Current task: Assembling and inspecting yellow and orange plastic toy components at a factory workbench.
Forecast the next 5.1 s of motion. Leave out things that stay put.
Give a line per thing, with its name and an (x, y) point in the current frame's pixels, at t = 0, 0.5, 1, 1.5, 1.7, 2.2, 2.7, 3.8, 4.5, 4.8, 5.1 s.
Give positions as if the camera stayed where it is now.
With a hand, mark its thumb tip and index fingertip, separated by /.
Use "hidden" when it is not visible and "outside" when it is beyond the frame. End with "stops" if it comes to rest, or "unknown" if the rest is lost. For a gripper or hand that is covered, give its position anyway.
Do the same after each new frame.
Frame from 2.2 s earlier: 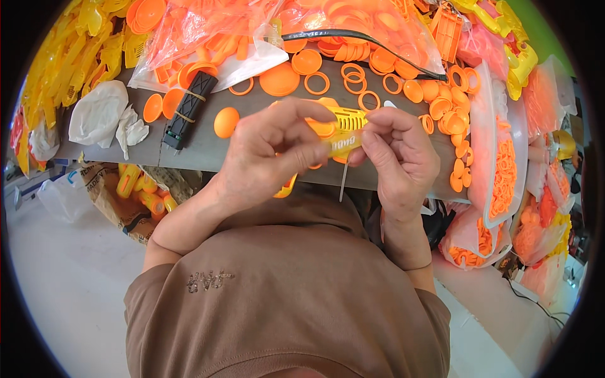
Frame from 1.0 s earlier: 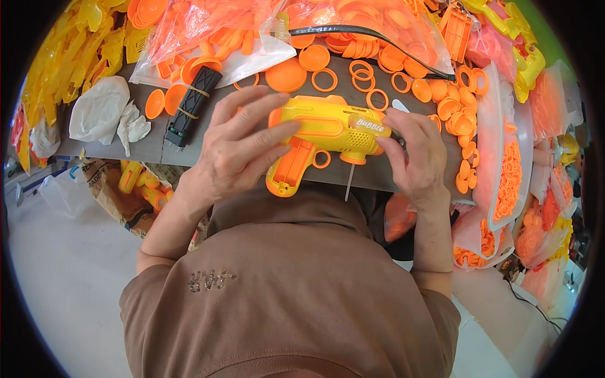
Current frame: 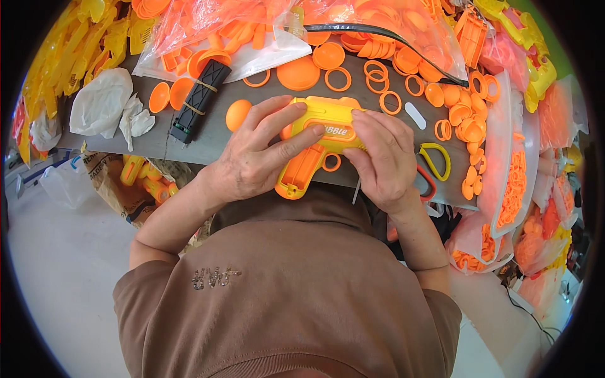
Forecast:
assembled yellow toy bubble gun: (321, 126) (324, 121) (365, 134) (359, 132) (352, 121) (342, 122) (350, 121) (338, 112) (338, 112) (338, 112) (348, 124)
oval Bubble sticker: hidden hidden hidden hidden hidden hidden hidden (380, 163) (364, 191) (367, 175) (406, 132)
left hand: (288, 144)/(321, 131) (298, 142)/(315, 123) (248, 100)/(252, 78) (330, 153)/(345, 118) (326, 144)/(336, 110) (325, 146)/(333, 110) (319, 150)/(343, 126) (352, 136)/(366, 131) (358, 161)/(368, 142) (353, 159)/(360, 139) (321, 145)/(340, 119)
right hand: (350, 148)/(359, 119) (349, 155)/(356, 121) (279, 152)/(272, 117) (423, 6)/(433, 10) (425, 8)/(432, 7) (378, 150)/(373, 126) (386, 140)/(379, 114) (383, 168)/(388, 170) (371, 184)/(372, 176) (366, 188)/(379, 182) (409, 144)/(423, 128)

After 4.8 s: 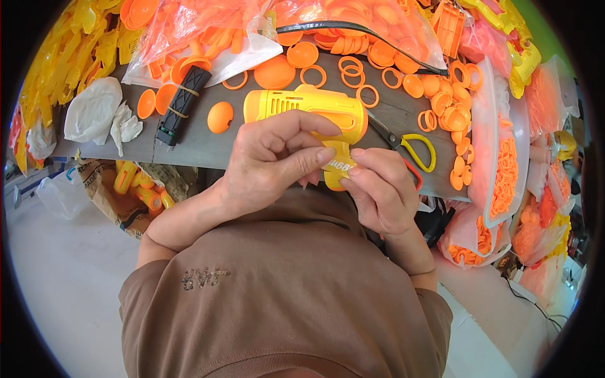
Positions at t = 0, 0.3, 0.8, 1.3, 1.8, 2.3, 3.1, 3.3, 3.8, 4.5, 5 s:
assembled yellow toy bubble gun: (312, 108) (320, 117) (316, 116) (317, 116) (326, 128) (255, 194) hidden hidden hidden hidden hidden
oval Bubble sticker: (341, 165) (382, 123) (332, 122) (330, 124) (337, 123) hidden hidden hidden hidden hidden hidden
yellow toy gun half shell: hidden hidden hidden hidden hidden hidden outside outside outside (350, 133) (297, 90)
left hand: (325, 150)/(332, 130) (295, 139)/(311, 113) (292, 144)/(314, 122) (288, 144)/(317, 123) (305, 146)/(325, 97) (248, 226)/(254, 149) (179, 191)/(175, 184) (177, 192)/(173, 186) (121, 182)/(113, 182) (231, 121)/(238, 111) (224, 94)/(236, 83)
right hand: (343, 180)/(353, 171) (387, 135)/(399, 117) (342, 133)/(354, 105) (353, 121)/(351, 103) (355, 122)/(361, 95) (263, 215)/(243, 153) (262, 166)/(248, 120) (350, 71)/(349, 42) (479, 23)/(484, 13) (344, 196)/(357, 170) (281, 161)/(290, 124)

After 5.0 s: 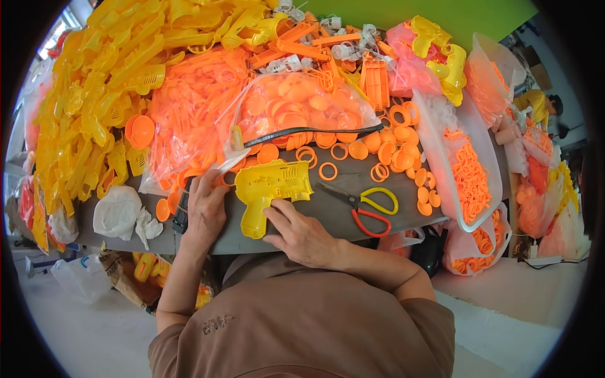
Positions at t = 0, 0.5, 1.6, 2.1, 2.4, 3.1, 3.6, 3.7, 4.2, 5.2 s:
white bubble motor with tube and wires: hidden hidden (264, 136) (263, 110) (258, 112) (252, 118) (259, 133) (267, 142) (266, 165) (282, 166)
orange battery compartment: hidden hidden (332, 124) (325, 83) (311, 87) (311, 87) (311, 87) (311, 87) (316, 105) (321, 115)
left hand: (219, 197)/(226, 188) (224, 197)/(223, 191) (230, 113)/(269, 110) (264, 105)/(273, 101) (259, 109)/(269, 104) (250, 116)/(267, 112) (271, 145)/(273, 146) (280, 161)/(278, 156) (281, 180)/(277, 172) (291, 185)/(284, 173)
right hand: (271, 240)/(271, 212) (357, 66)/(375, 54) (315, 157)/(292, 92) (322, 86)/(304, 67) (305, 155)/(307, 144) (296, 166)/(288, 169) (289, 167)/(292, 170) (292, 175)/(296, 178) (292, 191)/(297, 195) (290, 192)/(289, 181)

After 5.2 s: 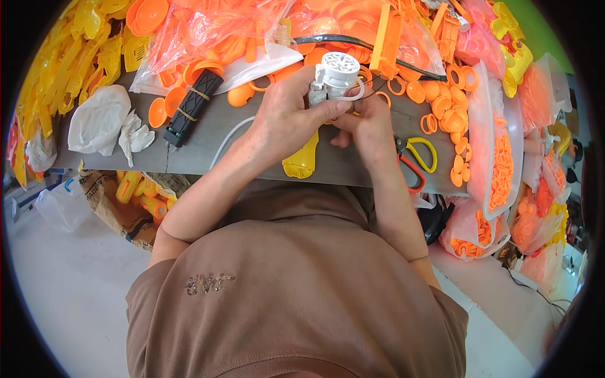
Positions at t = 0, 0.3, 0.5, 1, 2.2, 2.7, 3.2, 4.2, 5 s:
white bubble motor with tube and wires: (336, 77) (327, 68) (323, 67) (325, 77) (374, 142) (371, 137) (370, 121) (371, 105) (355, 103)
orange battery compartment: (386, 40) (385, 42) (381, 42) (396, 73) (420, 112) (342, 23) (303, 44) (327, 67) (283, 113)
left hand: (344, 103)/(334, 87) (339, 93)/(323, 82) (337, 92)/(317, 87) (338, 101)/(315, 98) (353, 156)/(361, 129) (354, 152)/(361, 123) (352, 141)/(356, 103) (310, 64)/(332, 53) (293, 126)/(301, 100)
right hand: (331, 112)/(332, 100) (333, 123)/(345, 106) (329, 134)/(334, 109) (388, 113)/(399, 99) (385, 113)/(392, 105) (354, 75)/(341, 50) (366, 130)/(376, 88) (400, 102)/(383, 84) (367, 107)/(367, 96)

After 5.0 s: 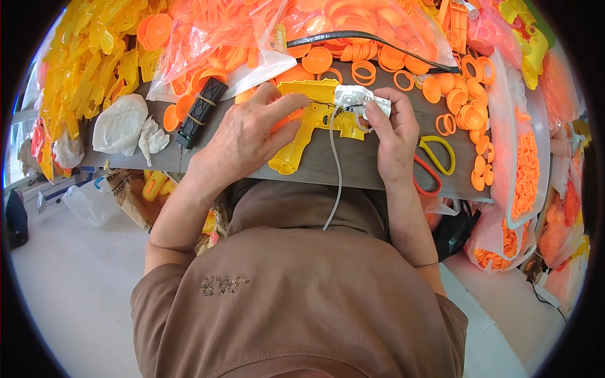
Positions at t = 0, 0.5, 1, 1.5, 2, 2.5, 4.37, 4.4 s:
white bubble motor with tube and wires: (360, 101) (348, 105) (343, 94) (331, 93) (338, 94) (336, 93) hidden hidden
orange battery compartment: (282, 113) (280, 109) (272, 109) (259, 117) (280, 98) (284, 118) (274, 171) (274, 171)
left hand: (294, 126)/(301, 101) (296, 112)/(292, 83) (288, 108)/(281, 83) (276, 102)/(266, 85) (292, 100)/(286, 75) (288, 105)/(287, 84) (325, 110)/(331, 96) (328, 113)/(338, 96)
right hand: (372, 105)/(373, 94) (354, 114)/(361, 98) (346, 105)/(351, 91) (331, 105)/(335, 88) (342, 102)/(343, 91) (342, 103)/(343, 92) (325, 104)/(330, 73) (328, 104)/(334, 73)

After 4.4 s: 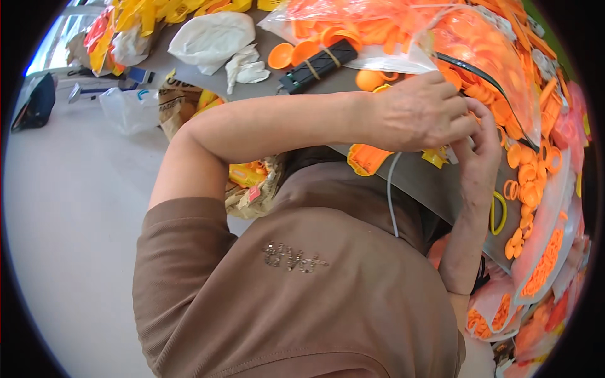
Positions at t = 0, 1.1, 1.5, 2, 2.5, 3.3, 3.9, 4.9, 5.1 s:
yellow toy gun half shell: (433, 155) (460, 125) (478, 119) (465, 116) (461, 118) (424, 120) stops
white bubble motor with tube and wires: hidden (436, 101) (439, 86) (445, 86) (443, 87) (462, 130) stops
orange battery compartment: (370, 159) (391, 127) (404, 137) (397, 134) (392, 134) (404, 143) (408, 128) stops
scissors with red and yellow handles: (496, 208) (496, 208) (496, 208) (496, 208) (496, 208) (496, 208) (496, 208) (490, 223) (461, 250)
left hand: (442, 132)/(460, 124) (422, 102)/(444, 77) (421, 107)/(436, 73) (420, 105)/(432, 74) (419, 106)/(445, 75) (431, 122)/(449, 104) (404, 216)/(407, 207) (390, 218)/(392, 208) (403, 222)/(403, 220)
right hand: (446, 125)/(459, 100) (442, 147)/(476, 90) (453, 150)/(514, 104) (453, 160)/(515, 116) (435, 142)/(517, 130) unknown

